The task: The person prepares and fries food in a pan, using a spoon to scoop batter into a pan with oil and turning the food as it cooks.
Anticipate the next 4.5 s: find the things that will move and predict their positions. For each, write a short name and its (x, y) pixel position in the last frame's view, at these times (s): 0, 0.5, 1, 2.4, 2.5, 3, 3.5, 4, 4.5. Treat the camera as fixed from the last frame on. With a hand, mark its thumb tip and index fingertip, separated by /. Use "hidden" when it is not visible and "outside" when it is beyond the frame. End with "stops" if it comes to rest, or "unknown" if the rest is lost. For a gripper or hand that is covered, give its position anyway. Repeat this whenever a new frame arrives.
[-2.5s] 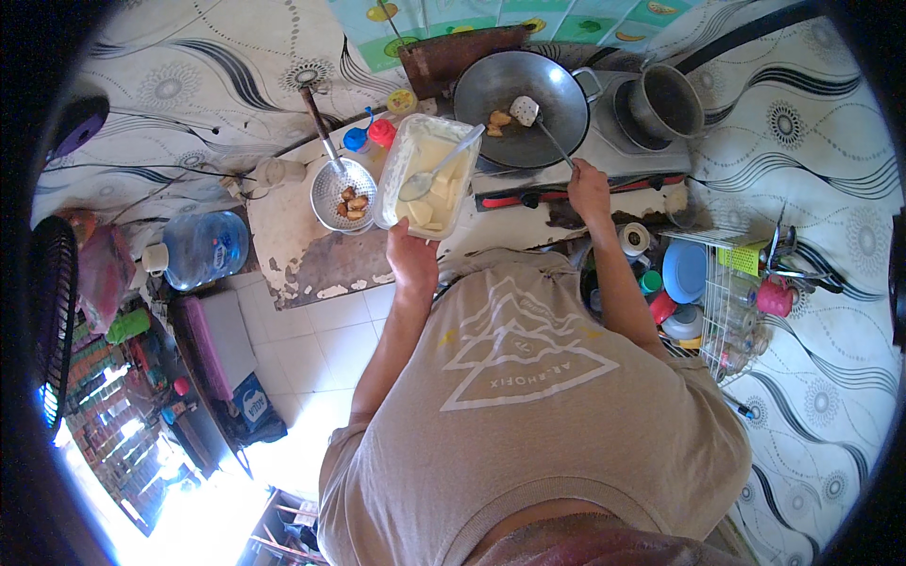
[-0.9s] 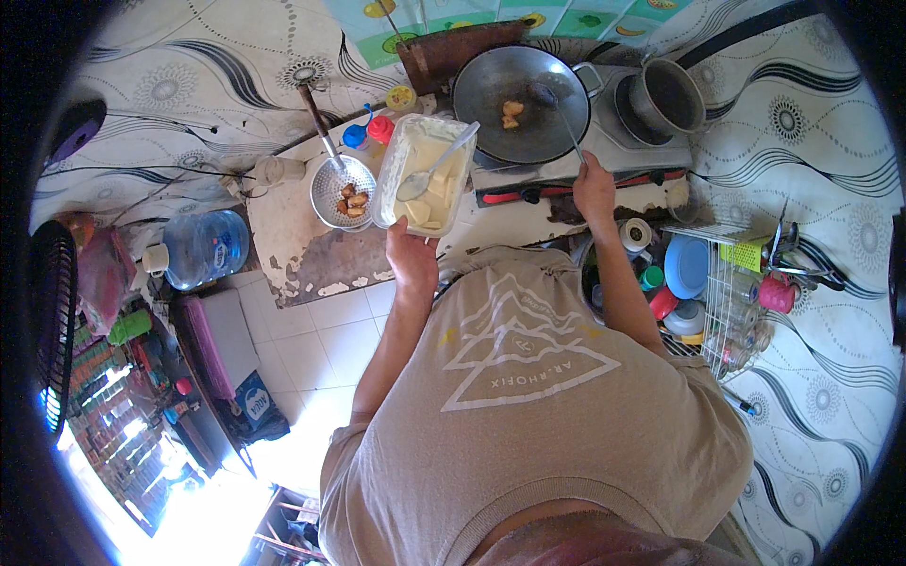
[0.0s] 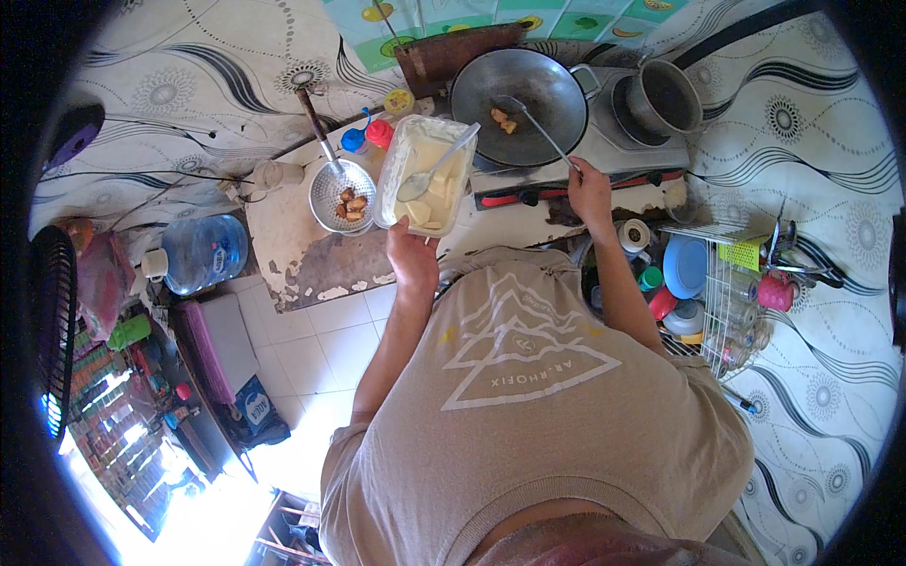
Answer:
long metal slotted spatula: (538, 127) (535, 134) (540, 125) (537, 119) (536, 119) (541, 110) (552, 99) stops
right hand: (574, 169)/(572, 158) (578, 172)/(575, 160) (578, 163)/(575, 155) (573, 161)/(572, 153) (574, 160)/(572, 152) (585, 161)/(578, 158) (597, 158)/(587, 157) (599, 157)/(598, 156) (595, 164)/(598, 159)

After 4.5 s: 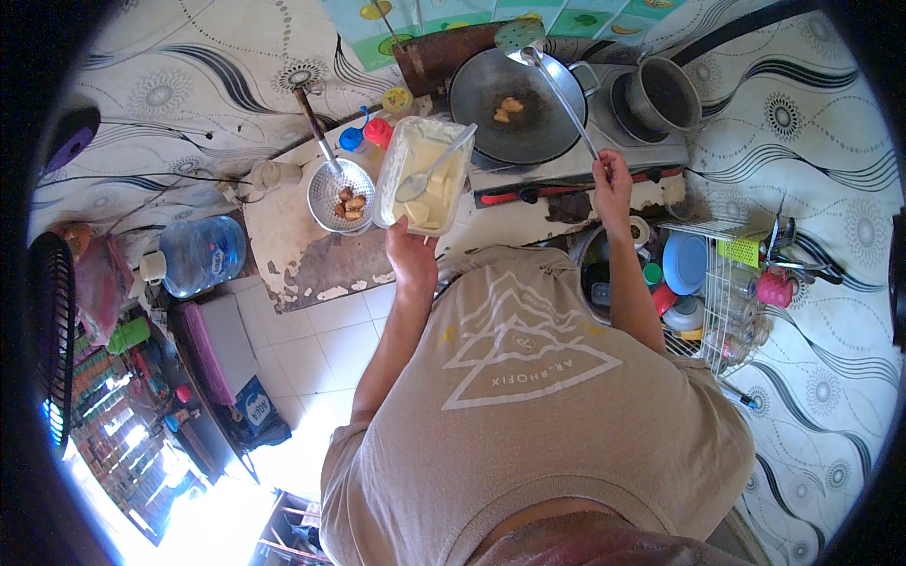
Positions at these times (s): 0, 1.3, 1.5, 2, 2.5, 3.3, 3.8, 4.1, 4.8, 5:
long metal slotted spatula: (556, 92) (534, 125) (536, 130) (560, 115) (538, 133) (543, 134) (541, 112) (533, 129) (576, 111) (564, 113)
clump of golden fried pieces: (507, 109) (503, 114) (505, 113) (508, 109) (481, 121) (489, 120) (495, 97) (497, 125) (517, 107) (517, 107)
right hand: (595, 162)/(598, 156) (576, 171)/(580, 165) (578, 170)/(581, 163) (586, 162)/(587, 152) (583, 150)/(577, 147) (583, 148)/(579, 145) (584, 137)/(578, 133) (577, 160)/(572, 153) (603, 153)/(603, 144) (594, 150)/(592, 142)

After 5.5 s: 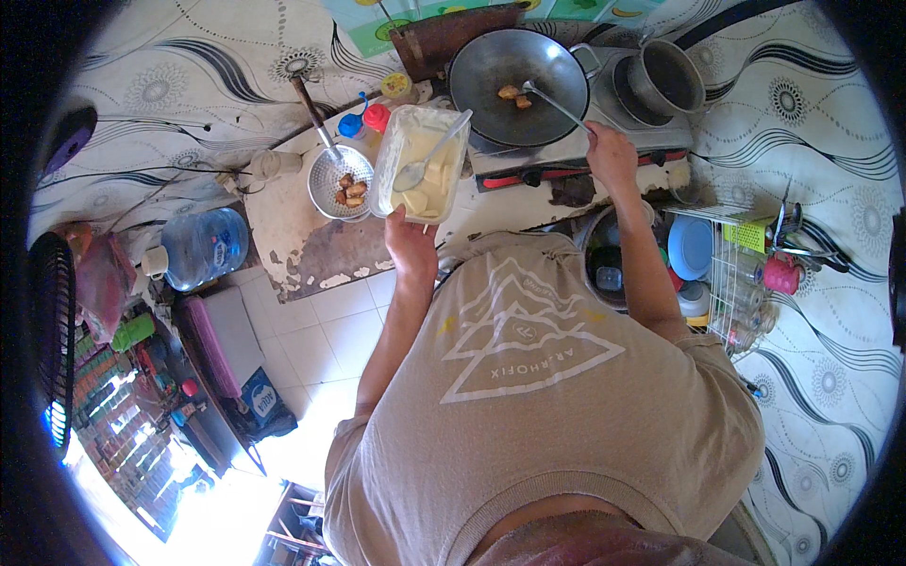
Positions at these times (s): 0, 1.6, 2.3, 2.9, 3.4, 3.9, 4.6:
clear plastic tub of batter with spoon: (419, 164) (416, 166) (421, 167) (415, 172) (403, 178) (396, 182) (410, 171)
long metal slotted spatula: (553, 103) (547, 106) (536, 108) (544, 102) (544, 108) (525, 108) (537, 131)
clump of golden fried pieces: (514, 96) (508, 94) (506, 97) (503, 94) (490, 97) (486, 90) (499, 120)
left hand: (396, 208)/(406, 190) (395, 209)/(402, 192) (398, 209)/(408, 192) (393, 215)/(402, 198) (387, 224)/(393, 205) (379, 227)/(386, 211) (391, 216)/(395, 200)
right hand: (593, 136)/(589, 125) (581, 142)/(578, 132) (578, 142)/(572, 132) (585, 132)/(584, 127) (588, 122)/(589, 122) (570, 119)/(570, 126) (591, 165)/(590, 162)

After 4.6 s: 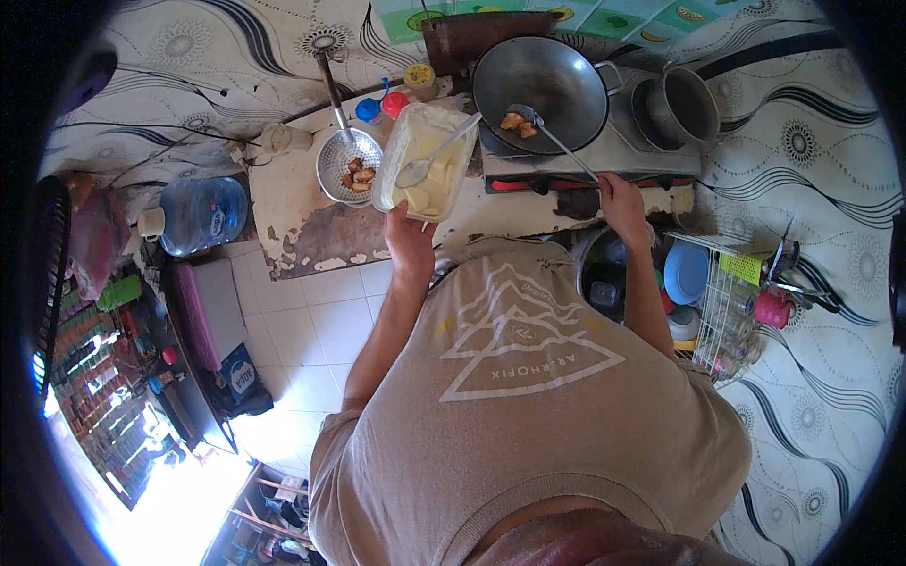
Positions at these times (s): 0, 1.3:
right hand: (602, 181)/(601, 178) (577, 207)/(578, 196)

